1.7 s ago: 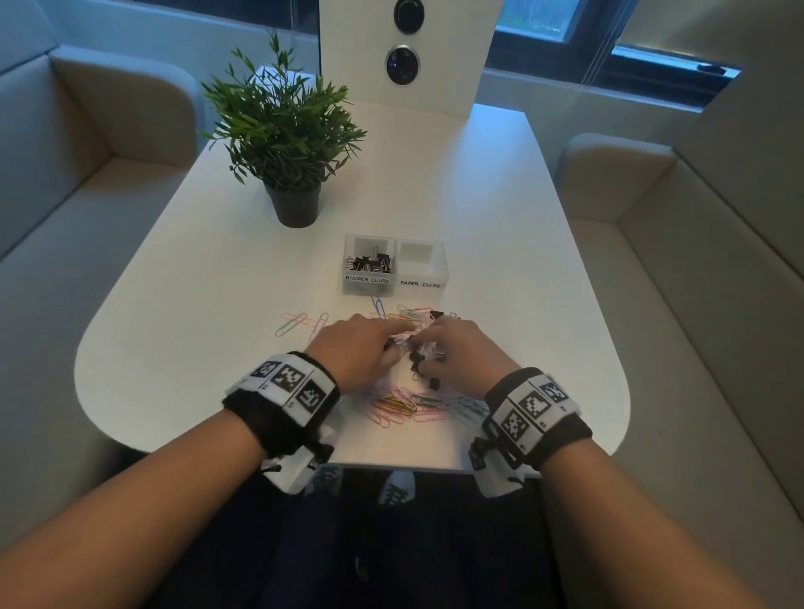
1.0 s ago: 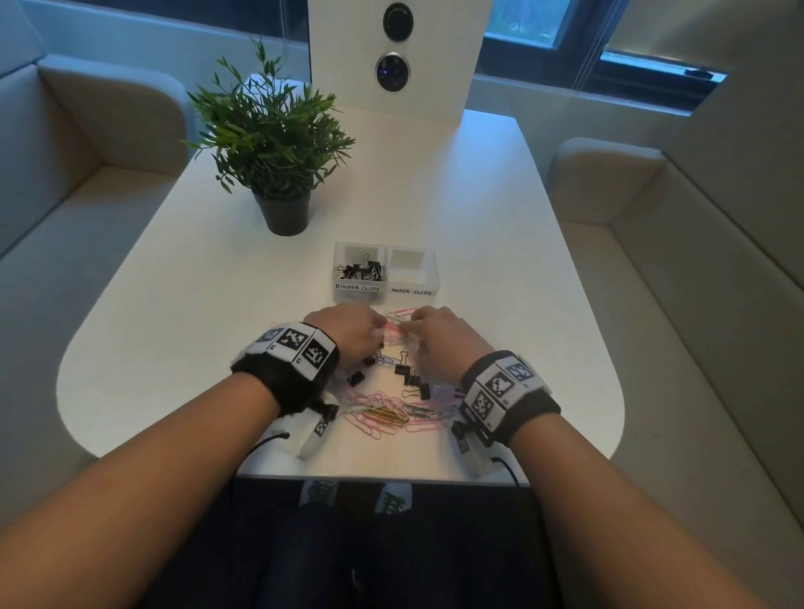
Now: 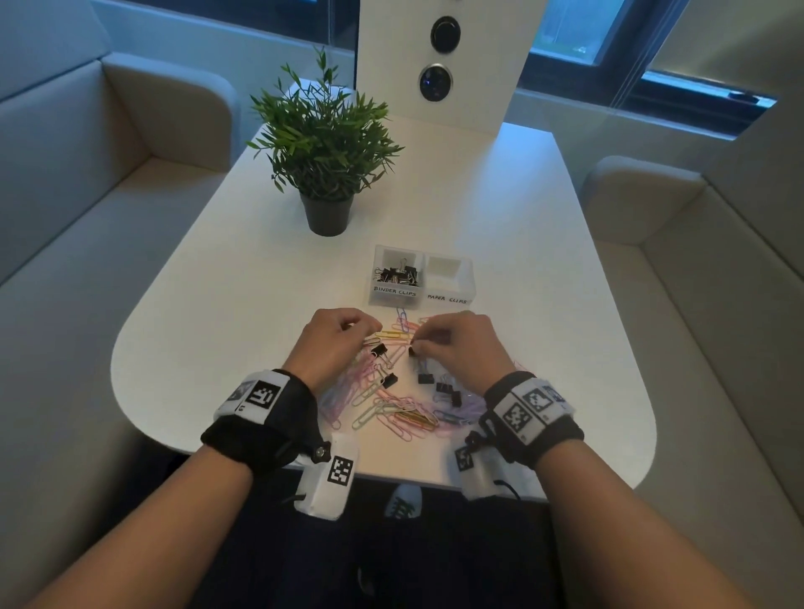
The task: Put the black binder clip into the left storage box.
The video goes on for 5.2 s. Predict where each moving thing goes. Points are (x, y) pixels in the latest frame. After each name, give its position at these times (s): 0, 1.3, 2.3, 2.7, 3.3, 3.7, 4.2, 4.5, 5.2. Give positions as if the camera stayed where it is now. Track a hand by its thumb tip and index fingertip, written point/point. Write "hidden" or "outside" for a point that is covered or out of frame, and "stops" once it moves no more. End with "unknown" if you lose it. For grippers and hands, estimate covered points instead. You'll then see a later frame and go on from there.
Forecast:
bunch of black binder clips: hidden (393, 322) (322, 339) (343, 346) (317, 339) (330, 337) (332, 341) (333, 342) (349, 342)
black binder clip: (378, 350) (378, 350) (378, 350) (377, 350) (375, 349) (398, 310) hidden hidden hidden
left hand: (372, 318)/(384, 325) (410, 303)/(403, 319) (331, 309)/(347, 310) (345, 315)/(368, 320) (317, 312)/(333, 317) (329, 309)/(350, 314) (335, 314)/(349, 316) (335, 313)/(349, 317) (350, 313)/(364, 318)
right hand: (415, 343)/(413, 341) (447, 315)/(443, 305) (413, 341)/(402, 335) (362, 312)/(359, 296) (377, 353)/(367, 350) (398, 318)/(389, 291) (392, 379)/(385, 364) (384, 377)/(371, 374) (388, 320)/(387, 309)

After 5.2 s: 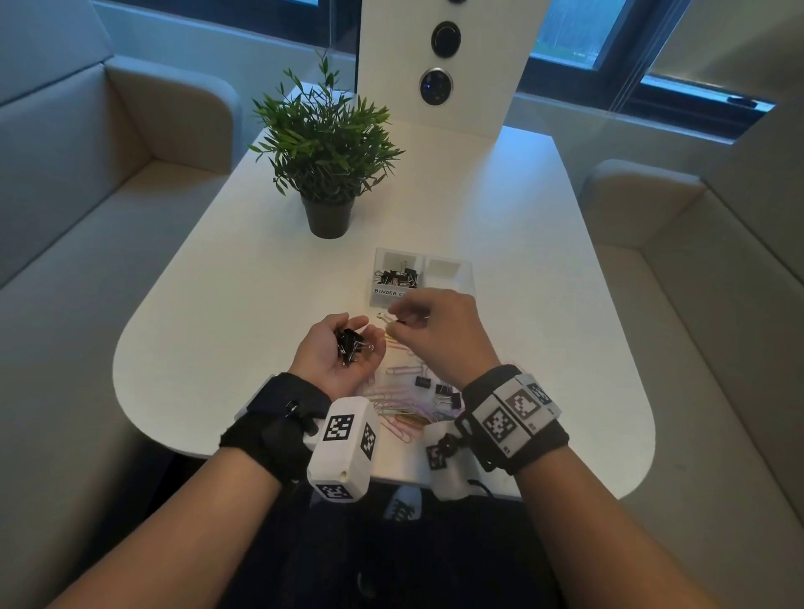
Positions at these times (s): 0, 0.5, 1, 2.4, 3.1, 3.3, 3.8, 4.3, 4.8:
bunch of black binder clips: (349, 344) (385, 261) hidden hidden hidden hidden hidden hidden hidden
bunch of black binder clips: hidden hidden hidden (399, 319) (381, 346) (369, 343) (396, 353) stops
black binder clip: (443, 390) (443, 390) (443, 390) (443, 390) (443, 390) (431, 371) hidden hidden hidden
left hand: (351, 315)/(365, 320) (385, 239)/(395, 246) (420, 236)/(425, 246) (399, 309)/(411, 318) (383, 318)/(401, 331) (370, 317)/(378, 329) (404, 323)/(420, 327) (399, 319)/(408, 332) (399, 323)/(403, 333)
right hand: (389, 322)/(387, 311) (455, 310)/(452, 307) (481, 339)/(475, 337) (467, 353)/(466, 342) (425, 336)/(429, 318) (419, 374)/(411, 360) (420, 331)/(420, 312) (460, 374)/(455, 360) (464, 369)/(454, 361)

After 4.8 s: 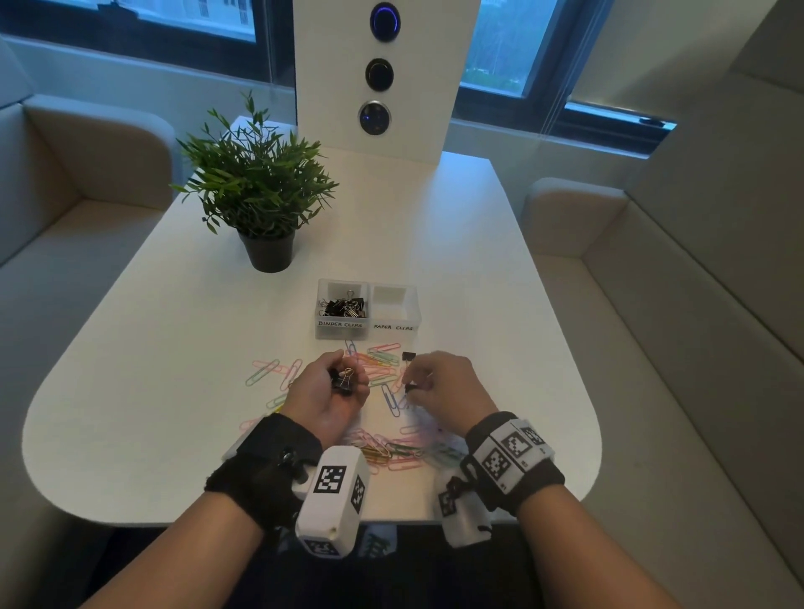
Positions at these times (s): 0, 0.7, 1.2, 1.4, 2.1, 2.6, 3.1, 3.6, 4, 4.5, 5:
bunch of black binder clips: (343, 378) (339, 378) (347, 381) (343, 380) (349, 374) (360, 369) (355, 373) (362, 377) (363, 375) (358, 376) (361, 370)
left hand: (345, 353)/(349, 363) (342, 351)/(347, 355) (358, 358)/(366, 361) (354, 357)/(364, 358) (360, 350)/(367, 353) (372, 345)/(385, 345) (362, 348)/(378, 348) (368, 349)/(381, 354) (366, 350)/(383, 354) (359, 349)/(378, 354) (363, 341)/(383, 340)
right hand: (414, 393)/(404, 386) (439, 344)/(430, 335) (407, 355)/(394, 352) (410, 358)/(395, 352) (416, 331)/(413, 324) (431, 353)/(423, 340) (410, 375)/(409, 367) (412, 335)/(405, 335) (437, 344)/(432, 336) (428, 366)/(418, 363) (366, 346)/(359, 333)

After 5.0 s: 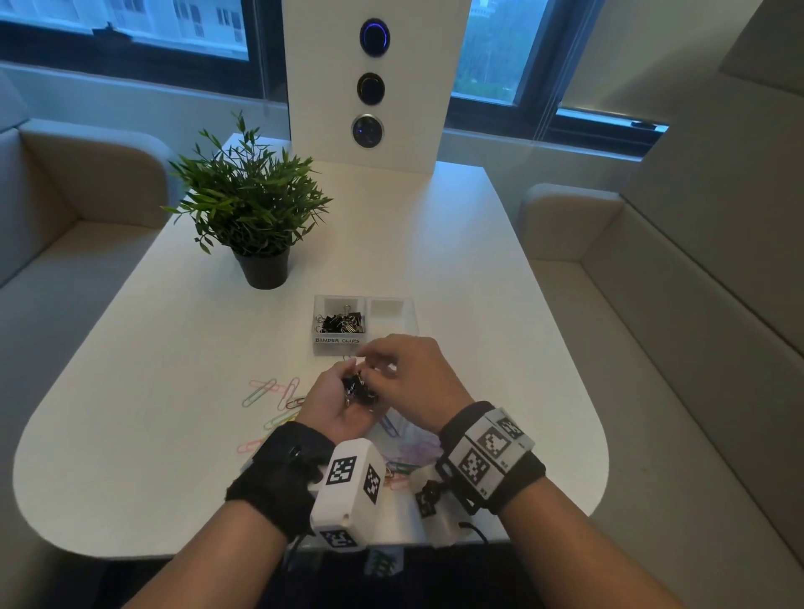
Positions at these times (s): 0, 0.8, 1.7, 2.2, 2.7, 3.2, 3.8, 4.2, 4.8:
bunch of black binder clips: (359, 388) (357, 321) hidden hidden hidden hidden hidden hidden hidden
bunch of black binder clips: hidden hidden hidden hidden (408, 396) (385, 398) (391, 396) (368, 400) (379, 404)
left hand: (361, 357)/(381, 355) (355, 278)/(358, 291) (431, 397)/(452, 384) (412, 373)/(418, 363) (409, 364)/(429, 370) (383, 366)/(399, 374) (383, 363)/(404, 370) (364, 366)/(370, 382) (375, 367)/(392, 378)
right hand: (364, 364)/(356, 351) (481, 358)/(469, 347) (468, 415)/(460, 409) (484, 400)/(478, 389) (447, 369)/(445, 359) (445, 385)/(432, 385) (409, 376)/(399, 368) (439, 409)/(423, 389) (413, 378)/(419, 365)

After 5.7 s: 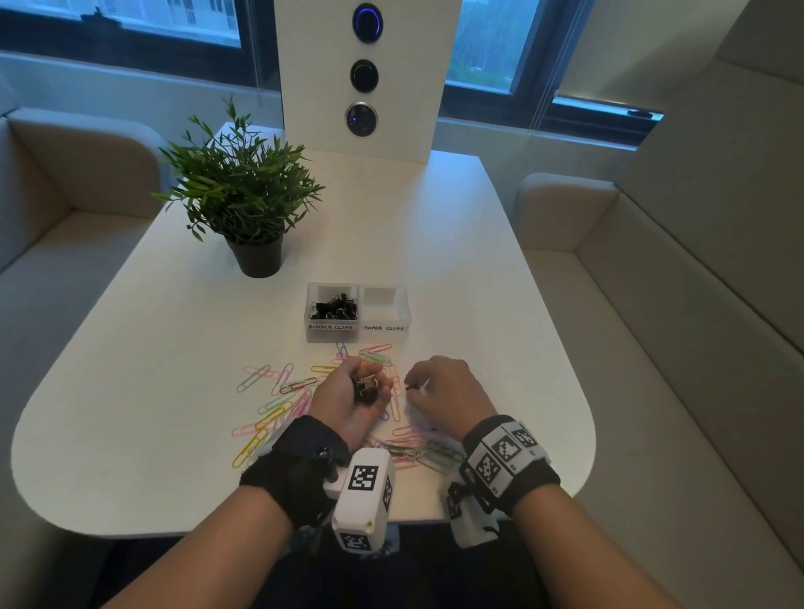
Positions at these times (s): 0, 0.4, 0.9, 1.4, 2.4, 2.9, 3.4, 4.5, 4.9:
bunch of black binder clips: (366, 390) (379, 383) (366, 383) (378, 387) (384, 387) (370, 385) (368, 376) (384, 391) (331, 313)
black binder clip: (440, 427) (440, 427) (440, 427) (440, 427) (452, 388) (426, 374) (385, 365) hidden hidden
left hand: (361, 359)/(381, 368) (378, 352)/(390, 357) (368, 358)/(378, 366) (380, 357)/(392, 361) (385, 357)/(392, 364) (380, 367)/(381, 367) (367, 346)/(380, 350) (387, 359)/(401, 361) (336, 292)/(340, 299)
right hand: (410, 388)/(402, 382) (393, 359)/(386, 342) (432, 399)/(420, 397) (401, 370)/(395, 362) (453, 376)/(453, 383) (427, 361)/(428, 369) (389, 351)/(391, 351) (400, 364)/(402, 359) (405, 424)/(398, 411)

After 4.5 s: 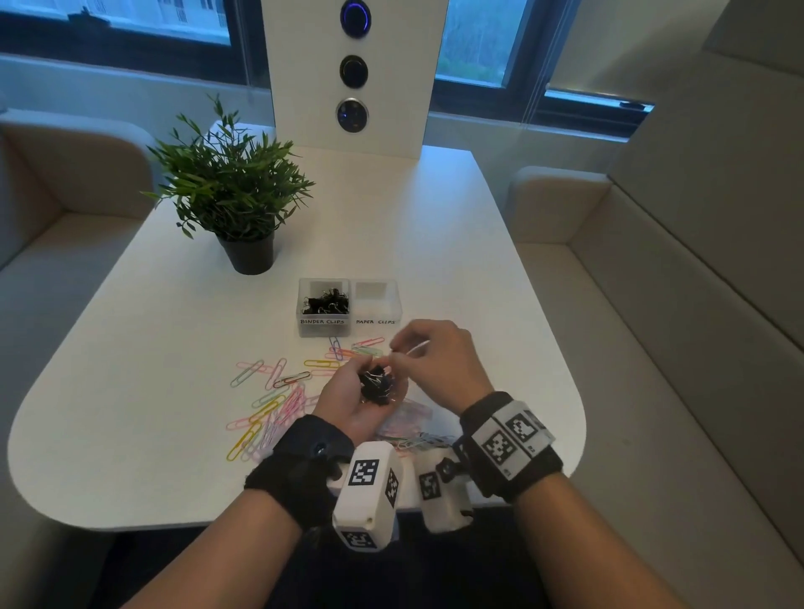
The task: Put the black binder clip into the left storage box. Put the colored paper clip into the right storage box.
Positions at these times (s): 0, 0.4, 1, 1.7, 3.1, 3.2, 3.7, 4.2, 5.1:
bunch of black binder clips: (376, 383) (322, 308) (340, 305) hidden hidden hidden hidden hidden hidden
pink paper clip: hidden hidden hidden hidden (361, 312) (368, 291) (370, 307) stops
yellow paper clip: hidden hidden hidden hidden (378, 333) (378, 333) (378, 333) (362, 352) (378, 341)
left hand: (378, 352)/(391, 354) (327, 287)/(330, 294) (342, 290)/(347, 283) (320, 356)/(327, 357) (359, 316)/(352, 315) (362, 296)/(359, 295) (364, 297)/(370, 281) (340, 355)/(349, 337) (338, 354)/(343, 361)
right hand: (390, 356)/(392, 351) (396, 415)/(389, 402) (402, 396)/(397, 397) (371, 352)/(362, 354) (386, 282)/(381, 278) (399, 289)/(392, 287) (406, 331)/(398, 327) (371, 357)/(365, 357) (385, 347)/(381, 342)

